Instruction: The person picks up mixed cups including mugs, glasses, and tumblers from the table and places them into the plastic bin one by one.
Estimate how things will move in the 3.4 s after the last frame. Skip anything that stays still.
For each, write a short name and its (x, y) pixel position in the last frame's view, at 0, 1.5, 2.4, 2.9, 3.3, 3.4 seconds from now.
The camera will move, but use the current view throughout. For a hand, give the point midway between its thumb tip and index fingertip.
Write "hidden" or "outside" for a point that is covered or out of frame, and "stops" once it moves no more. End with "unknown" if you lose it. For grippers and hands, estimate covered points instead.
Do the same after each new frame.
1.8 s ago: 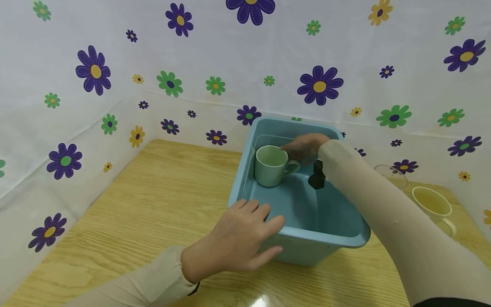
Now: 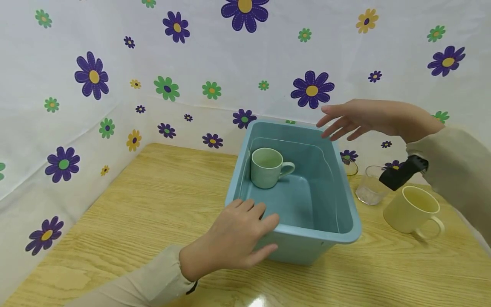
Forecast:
right hand: (306, 121) (404, 154) (437, 184) (448, 198) (448, 205) (444, 206)

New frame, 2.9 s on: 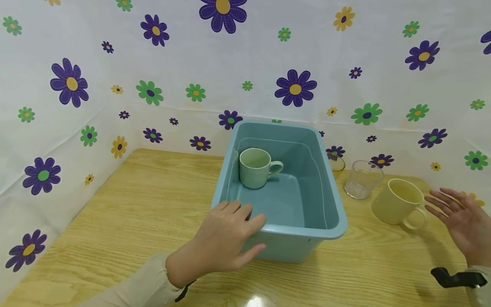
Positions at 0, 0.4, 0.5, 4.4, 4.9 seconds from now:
right hand: (429, 189) (430, 196) (426, 197) (405, 207) (408, 206)

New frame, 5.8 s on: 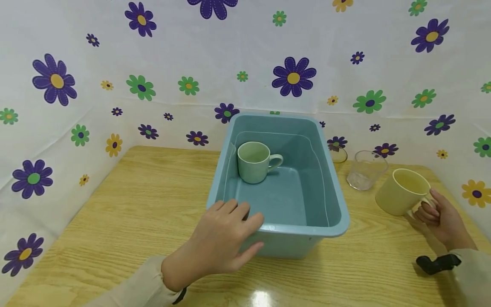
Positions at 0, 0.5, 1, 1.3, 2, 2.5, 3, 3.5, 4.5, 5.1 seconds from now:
pale yellow mug: (403, 192) (404, 192) (403, 191) (409, 186) (411, 175) (416, 165) (421, 156) (419, 149) (404, 141) (383, 131)
right hand: (414, 198) (417, 197) (422, 195) (426, 190) (426, 177) (437, 171) (443, 161) (442, 152) (430, 143) (407, 130)

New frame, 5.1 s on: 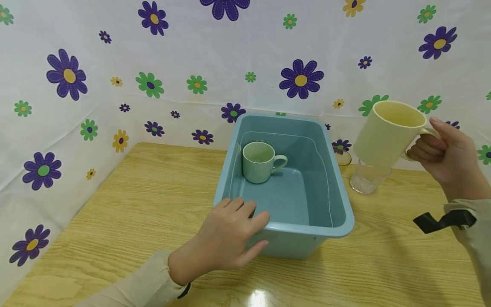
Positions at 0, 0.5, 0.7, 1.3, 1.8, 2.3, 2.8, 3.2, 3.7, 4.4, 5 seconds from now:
pale yellow mug: (389, 135) (374, 127) (367, 126) (341, 122) (317, 124) (299, 128) (290, 134) (281, 141) (273, 151) (271, 162) (266, 176)
right hand: (413, 134) (398, 125) (389, 122) (362, 114) (338, 112) (321, 114) (302, 117) (295, 126) (284, 132) (277, 141) (268, 155)

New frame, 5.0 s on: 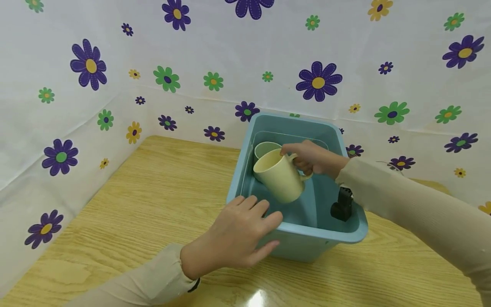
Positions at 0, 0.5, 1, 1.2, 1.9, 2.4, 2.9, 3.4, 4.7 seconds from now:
pale yellow mug: (279, 177) (278, 181) (274, 183) (274, 184) (276, 186) (269, 185) stops
right hand: (282, 155) (279, 165) (279, 175) (279, 178) (282, 184) (275, 182) (272, 178) (272, 178) (269, 176)

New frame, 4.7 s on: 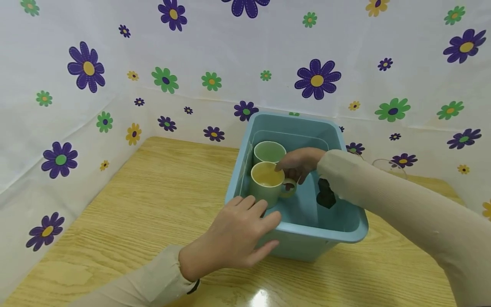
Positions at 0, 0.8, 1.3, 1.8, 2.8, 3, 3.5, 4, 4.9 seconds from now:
right hand: (268, 175) (278, 146) (295, 122) (330, 109) (395, 139) (400, 146) (404, 158) (408, 165) (404, 167)

